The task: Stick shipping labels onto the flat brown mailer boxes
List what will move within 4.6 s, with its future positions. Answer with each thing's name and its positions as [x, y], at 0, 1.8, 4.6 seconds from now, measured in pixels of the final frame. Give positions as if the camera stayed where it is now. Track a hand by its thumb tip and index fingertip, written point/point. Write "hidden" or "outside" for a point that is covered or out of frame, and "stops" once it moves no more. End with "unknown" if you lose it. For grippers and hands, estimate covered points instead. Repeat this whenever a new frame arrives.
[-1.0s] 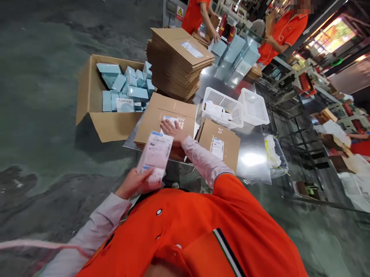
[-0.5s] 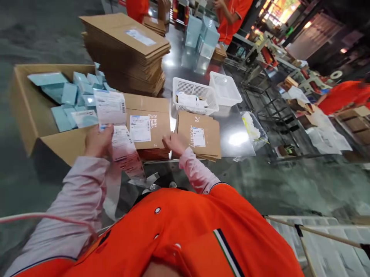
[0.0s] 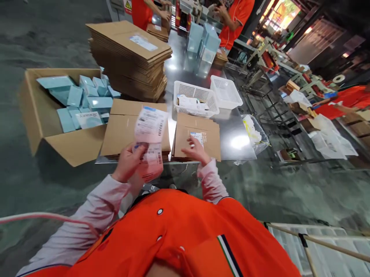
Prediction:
strip of white shipping labels: [149, 143] hidden [132, 126]
flat brown mailer box with label: [133, 127] [153, 123] [198, 130]
right hand: [180, 148]/[186, 138] [173, 135]/[176, 135] [207, 138]/[212, 132]

